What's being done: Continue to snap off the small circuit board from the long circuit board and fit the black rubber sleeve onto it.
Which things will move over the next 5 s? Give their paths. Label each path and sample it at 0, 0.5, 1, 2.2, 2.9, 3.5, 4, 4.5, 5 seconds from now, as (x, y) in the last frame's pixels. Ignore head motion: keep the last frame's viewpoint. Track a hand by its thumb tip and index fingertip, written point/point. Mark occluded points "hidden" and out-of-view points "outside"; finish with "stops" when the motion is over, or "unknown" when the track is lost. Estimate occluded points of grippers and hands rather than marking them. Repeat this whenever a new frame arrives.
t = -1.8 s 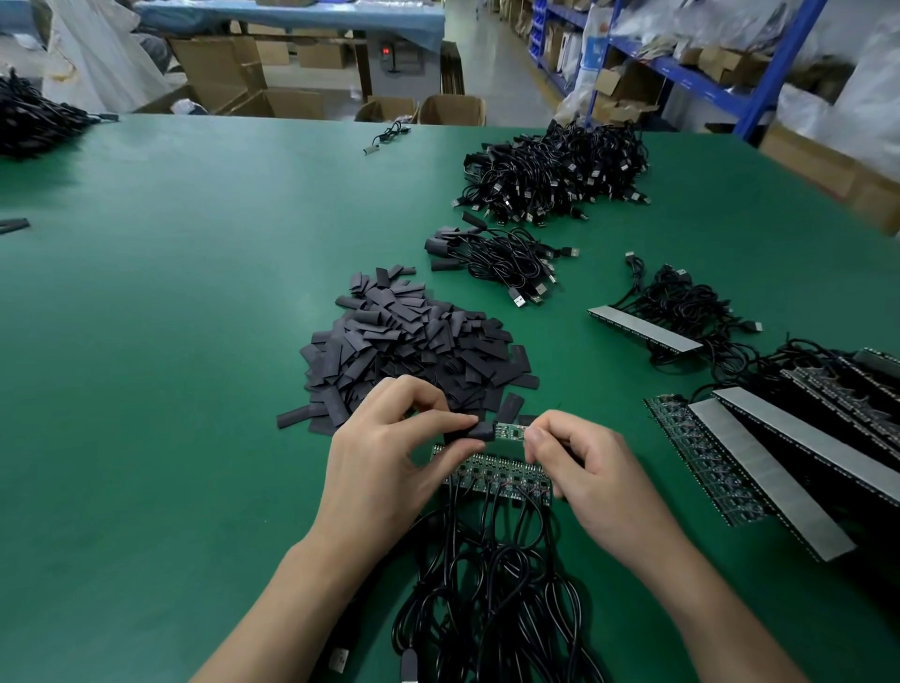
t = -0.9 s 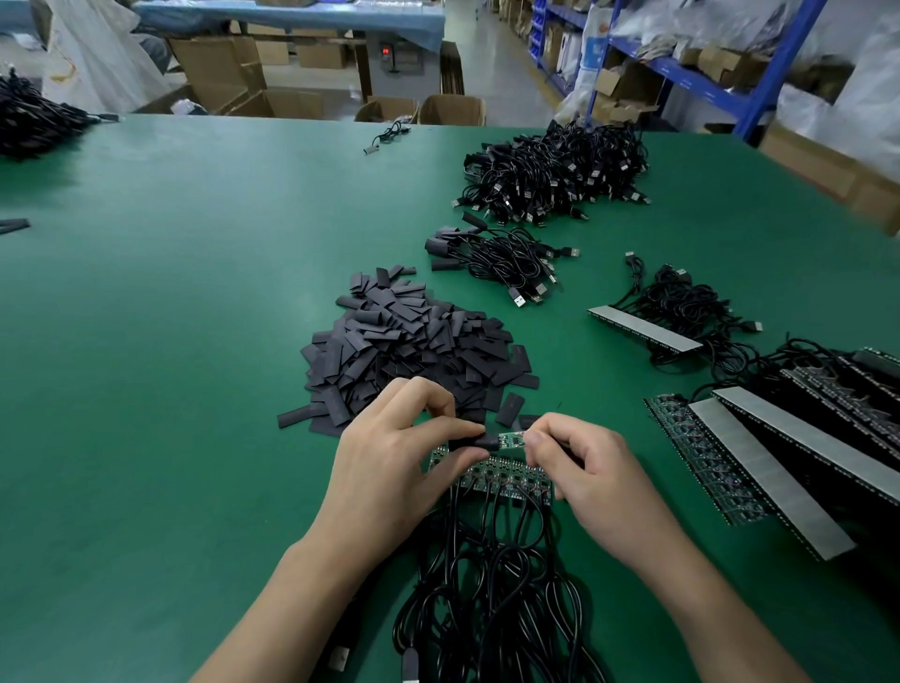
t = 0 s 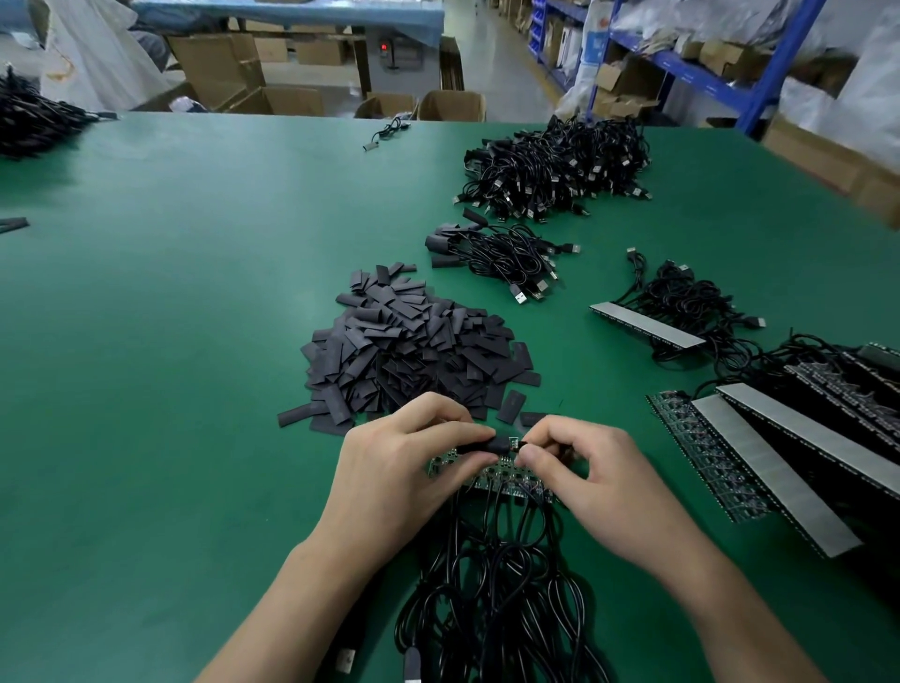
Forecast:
pile of black rubber sleeves: (409, 344) (409, 344) (409, 344) (409, 344) (427, 360) (425, 368) (413, 364) (401, 366) (401, 366)
small circuit board with USB cable: (512, 444) (509, 431) (510, 427) (496, 336) hidden hidden hidden hidden hidden
black rubber sleeve: (487, 445) (496, 428) (503, 421) (486, 331) hidden hidden hidden hidden hidden
black rubber sleeve: (534, 418) (534, 418) (534, 418) (534, 418) (534, 418) (534, 418) (544, 421) (504, 407) (505, 405)
left hand: (492, 448)/(486, 430) (485, 437)/(471, 394) (479, 424)/(476, 403) (465, 326)/(460, 329) (410, 269)/(410, 260) (421, 302)/(421, 304) (456, 340)/(464, 326) (492, 410)/(507, 372) (468, 449)/(439, 442)
right hand: (519, 449)/(525, 471) (524, 435)/(513, 458) (520, 439)/(517, 468) (521, 443)/(523, 438) (511, 182)/(526, 181) (523, 372)/(512, 344) (530, 426)/(539, 404) (507, 420)/(517, 410) (516, 409)/(498, 384)

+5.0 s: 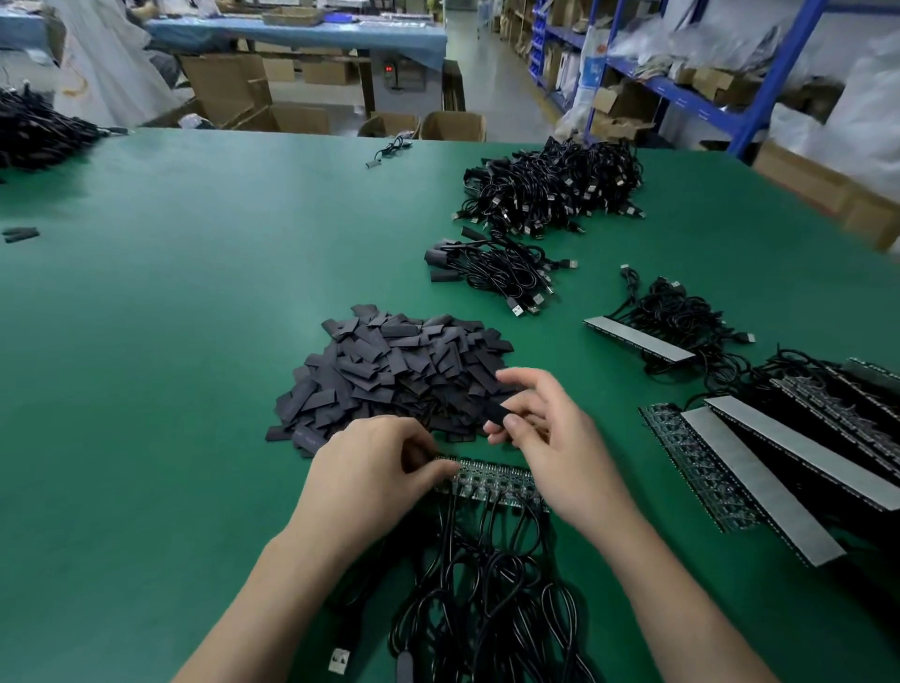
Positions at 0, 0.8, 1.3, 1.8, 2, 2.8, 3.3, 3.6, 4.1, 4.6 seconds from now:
long circuit board with cables: (491, 483) (501, 475) (500, 478) (501, 477) (507, 483) (516, 482) (518, 499) stops
black rubber sleeve: (499, 414) (530, 457) (536, 458) (535, 455) (537, 455) hidden hidden (541, 433) (529, 437) (522, 442)
small circuit board with USB cable: hidden hidden hidden hidden (474, 468) (447, 466) (466, 482) (493, 467) (505, 455) (504, 459)
left hand: (463, 457)/(435, 451) (472, 456)/(475, 462) (477, 459)/(478, 461) (473, 459)/(476, 462) (475, 460)/(484, 461) (458, 451)/(467, 453) (474, 469)/(481, 471) (493, 457)/(501, 459) stops
right hand: (510, 419)/(493, 394) (474, 467)/(482, 474) (479, 468)/(488, 481) (478, 473)/(494, 486) (478, 473)/(488, 485) (515, 416)/(484, 434) (512, 444)/(500, 452) (550, 405)/(518, 428) (536, 401)/(519, 434) (526, 410)/(513, 442)

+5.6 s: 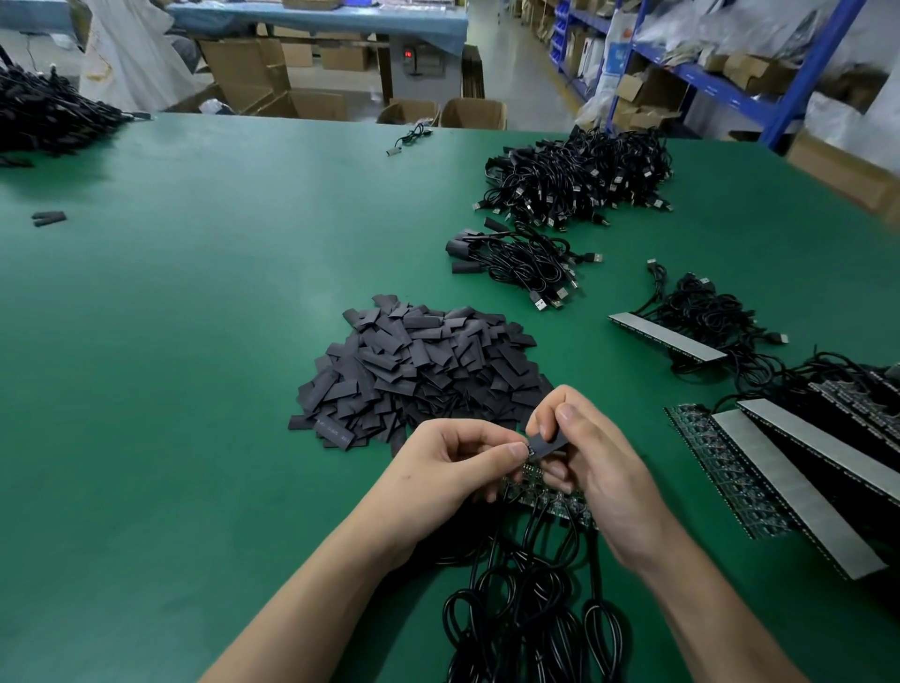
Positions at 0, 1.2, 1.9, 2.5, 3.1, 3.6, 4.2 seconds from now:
black rubber sleeve: (547, 442) (554, 427) (553, 438) (544, 447) (539, 454) (533, 464) (526, 472)
small circuit board with USB cable: (529, 458) (503, 451) (510, 468) (506, 473) (507, 472) (504, 484) (505, 488)
left hand: (523, 447)/(532, 456) (501, 431)/(513, 440) (508, 462)/(505, 459) (501, 465)/(501, 465) (501, 471)/(507, 456) (498, 486)/(498, 457) (492, 486)/(505, 447)
right hand: (554, 407)/(539, 443) (525, 457)/(522, 428) (527, 471)/(521, 442) (520, 480)/(513, 451) (513, 484)/(507, 459) (507, 494)/(500, 469) (501, 503)/(494, 480)

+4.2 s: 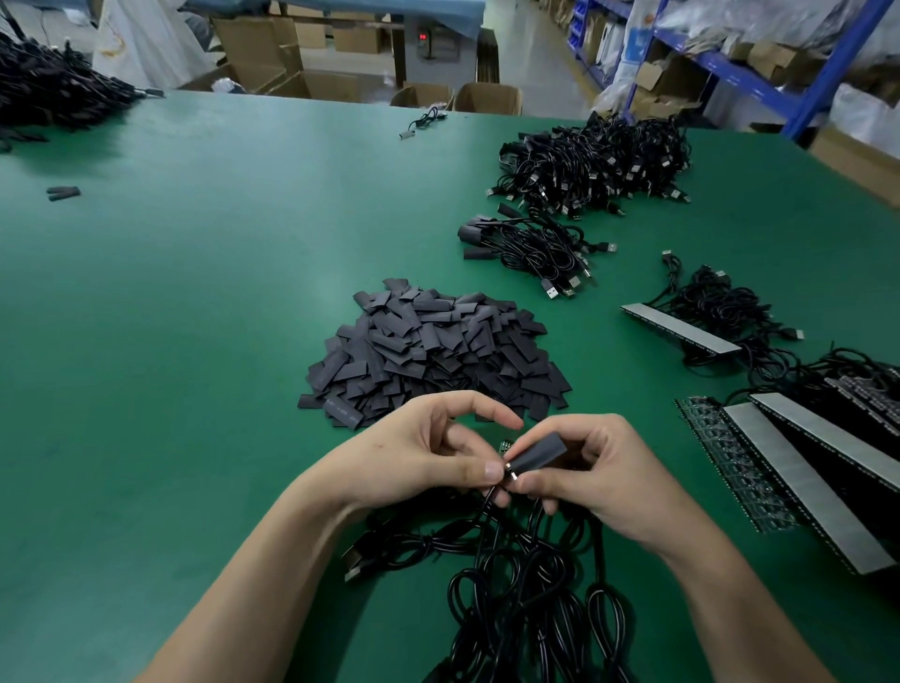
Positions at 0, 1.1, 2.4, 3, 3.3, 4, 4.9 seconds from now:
black rubber sleeve: (536, 455) (517, 457) (520, 334) (520, 395) (525, 399) (487, 357) hidden
small circuit board with USB cable: (513, 470) (511, 467) (528, 339) (526, 398) (530, 402) (495, 363) hidden
left hand: (500, 468)/(514, 431) (517, 507)/(531, 424) (492, 336)/(494, 302) (489, 389)/(494, 369) (498, 396)/(505, 376) (466, 364)/(464, 334) (453, 378)/(480, 352)
right hand: (510, 485)/(503, 462) (505, 457)/(489, 466) (569, 362)/(552, 363) (556, 415)/(552, 406) (559, 418)/(555, 413) (552, 438)/(548, 427) (517, 285)/(528, 291)

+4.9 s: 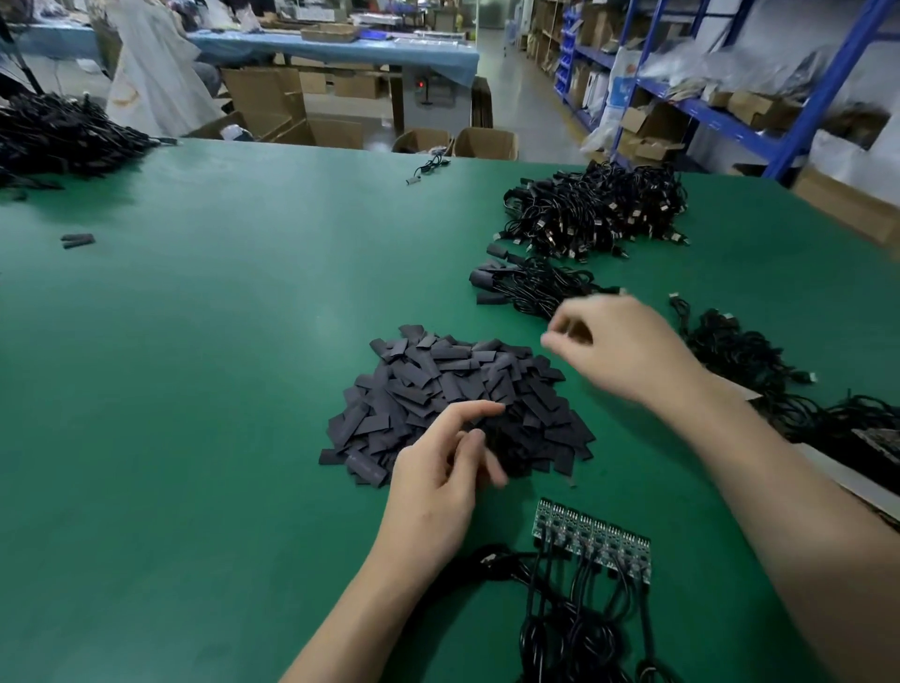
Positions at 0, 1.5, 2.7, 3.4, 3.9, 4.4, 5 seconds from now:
long circuit board with cables: (592, 539) (579, 547) (573, 558) stops
small circuit board with USB cable: hidden (534, 533) (755, 343) (596, 435) (559, 478) (557, 478) (555, 502)
black rubber sleeve: hidden hidden hidden (552, 443) (519, 469) (519, 474) (535, 498)
left hand: (480, 434)/(508, 409) (542, 524)/(544, 528) (579, 433)/(584, 411) (554, 452)/(558, 432) (519, 479)/(522, 460) (523, 485)/(526, 461) (534, 496)/(537, 480)
right hand: (539, 336)/(548, 341) (544, 533)/(540, 535) (769, 362)/(758, 402) (608, 434)/(611, 483) (579, 485)/(596, 524) (568, 485)/(595, 527) (562, 506)/(577, 539)

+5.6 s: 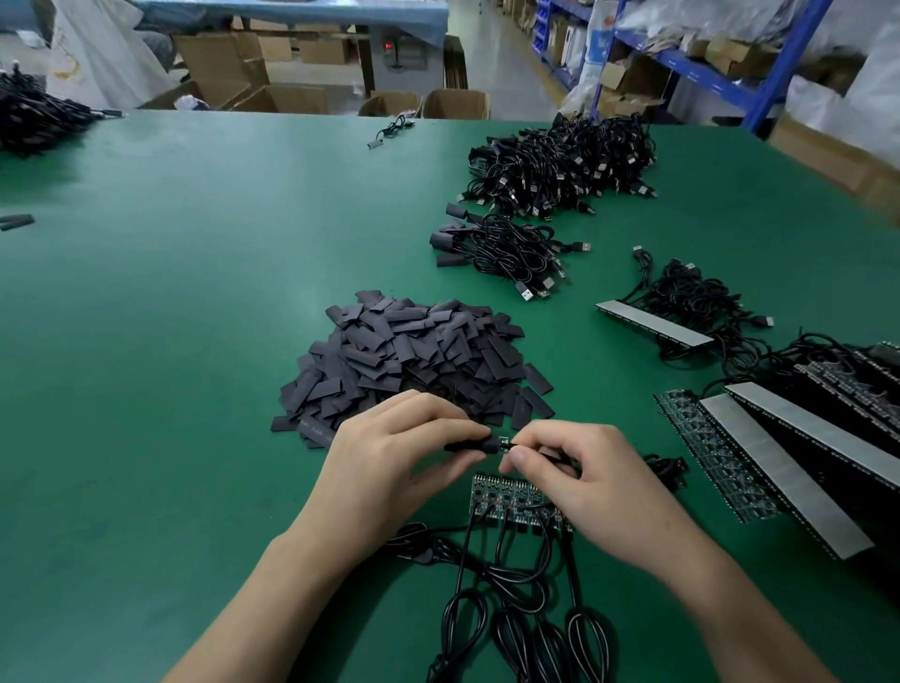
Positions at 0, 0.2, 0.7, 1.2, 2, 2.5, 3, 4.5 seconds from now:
long circuit board with cables: (517, 503) (517, 503) (517, 503) (517, 503) (517, 503) (517, 503) (517, 503) (519, 482)
small circuit board with USB cable: (501, 444) (502, 446) (500, 444) (497, 415) (498, 419) (492, 419) (471, 308) hidden
black rubber sleeve: (474, 444) (478, 447) (489, 444) (490, 410) (492, 415) (488, 416) (466, 305) hidden
left hand: (480, 443)/(479, 426) (481, 444)/(480, 428) (485, 444)/(485, 420) (457, 415)/(457, 398) (467, 412)/(468, 386) (470, 411)/(470, 397) (440, 395)/(438, 372) (489, 475)/(491, 447)
right hand: (510, 454)/(506, 478) (507, 454)/(507, 481) (511, 450)/(501, 479) (517, 434)/(506, 467) (509, 438)/(499, 468) (497, 459)/(495, 449) (589, 390)/(577, 400) (567, 506)/(570, 490)

